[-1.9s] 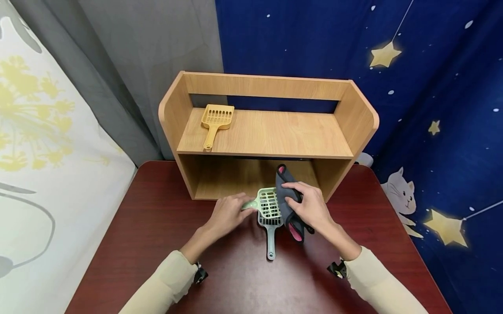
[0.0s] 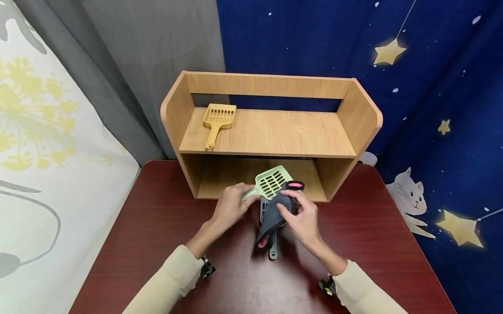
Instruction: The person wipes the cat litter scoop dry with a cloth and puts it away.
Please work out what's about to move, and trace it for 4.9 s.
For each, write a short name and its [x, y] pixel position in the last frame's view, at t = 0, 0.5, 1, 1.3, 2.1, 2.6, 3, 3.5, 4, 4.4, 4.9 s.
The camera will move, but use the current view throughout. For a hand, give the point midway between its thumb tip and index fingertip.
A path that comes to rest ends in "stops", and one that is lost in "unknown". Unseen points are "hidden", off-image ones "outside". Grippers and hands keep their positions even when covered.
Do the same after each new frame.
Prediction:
light green litter scoop: [269, 184] [265, 185] [270, 184] [266, 187] [250, 181] [234, 175] [226, 173] [221, 173] stops
folded dark grey cloth with pink lining: [277, 215] [288, 205] [272, 218] [285, 211] [299, 209] [301, 210] [302, 210] [302, 211] [302, 211] [304, 209] [309, 210]
left hand: [253, 193] [248, 193] [254, 194] [250, 195] [234, 191] [220, 186] [215, 184] [212, 184] [211, 182] [214, 183] [237, 193]
right hand: [275, 199] [285, 191] [268, 203] [286, 194] [304, 193] [305, 196] [306, 196] [306, 197] [304, 197] [308, 194] [310, 194]

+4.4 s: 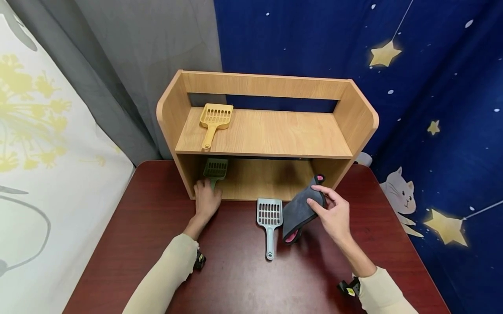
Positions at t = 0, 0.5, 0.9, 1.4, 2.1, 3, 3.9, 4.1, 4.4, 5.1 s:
light blue litter scoop: [270, 221] [270, 221] [270, 221] [270, 221] [270, 221] [273, 218] [273, 218] [275, 221] [280, 225] [287, 229]
folded dark grey cloth with pink lining: [302, 209] [307, 210] [311, 209] [318, 206] [323, 205] [326, 207] [326, 205] [324, 203] [320, 202] [293, 201]
left hand: [210, 184] [234, 193] [246, 207] [256, 219] [263, 222] [255, 225] [256, 222] [259, 224] [262, 226] [267, 226]
right hand: [305, 195] [308, 195] [311, 198] [319, 196] [326, 195] [328, 198] [328, 196] [326, 195] [320, 197] [295, 202]

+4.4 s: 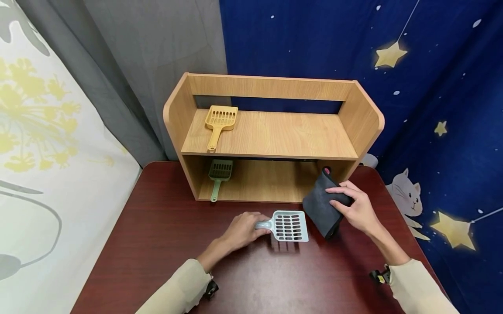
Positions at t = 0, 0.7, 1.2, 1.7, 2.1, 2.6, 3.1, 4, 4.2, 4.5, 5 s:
light blue litter scoop: [284, 226] [291, 229] [289, 226] [282, 225] [288, 227] [278, 221] [276, 214] [282, 204] [281, 206] [286, 203] [287, 203]
folded dark grey cloth with pink lining: [325, 203] [298, 202] [288, 199] [294, 201] [277, 200] [299, 201] [312, 207] [294, 228] [312, 212] [301, 221] [297, 223]
left hand: [266, 227] [271, 227] [268, 225] [262, 224] [269, 225] [259, 220] [256, 217] [262, 211] [260, 212] [267, 209] [267, 211]
right hand: [325, 198] [299, 204] [290, 202] [294, 204] [279, 203] [298, 199] [312, 194] [299, 200] [311, 191] [307, 193] [305, 192]

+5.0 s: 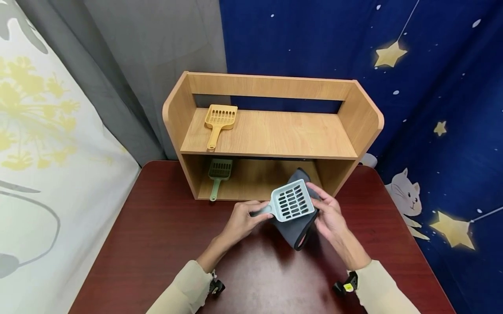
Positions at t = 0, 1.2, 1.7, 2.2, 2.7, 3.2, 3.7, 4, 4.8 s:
light blue litter scoop: [287, 202] [278, 211] [275, 213] [270, 212] [274, 213] [267, 213] [274, 210] [275, 210] [268, 196]
folded dark grey cloth with pink lining: [297, 222] [313, 203] [297, 208] [292, 210] [294, 211] [290, 208] [296, 209] [300, 210] [306, 207]
left hand: [267, 211] [259, 214] [265, 215] [263, 214] [262, 214] [264, 215] [262, 213] [261, 213] [249, 203]
right hand: [304, 192] [310, 189] [278, 204] [272, 206] [279, 206] [266, 202] [281, 202] [289, 198] [307, 194]

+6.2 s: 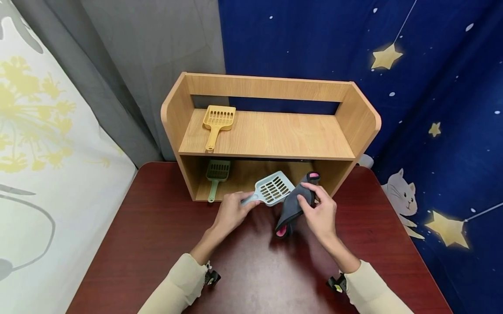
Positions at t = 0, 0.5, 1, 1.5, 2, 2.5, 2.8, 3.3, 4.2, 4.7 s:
light blue litter scoop: [270, 191] [277, 186] [274, 190] [272, 191] [264, 185] [258, 179] [256, 176] [250, 174] stops
folded dark grey cloth with pink lining: [296, 205] [274, 221] [288, 214] [304, 208] [321, 210] [344, 213] [345, 217] [325, 218] [316, 224] [315, 227]
left hand: [253, 198] [261, 197] [258, 199] [255, 198] [248, 193] [244, 188] [246, 189] stops
right hand: [295, 192] [267, 207] [289, 199] [306, 197] [324, 201] [347, 207] [344, 212] [312, 221] [292, 240] [287, 247]

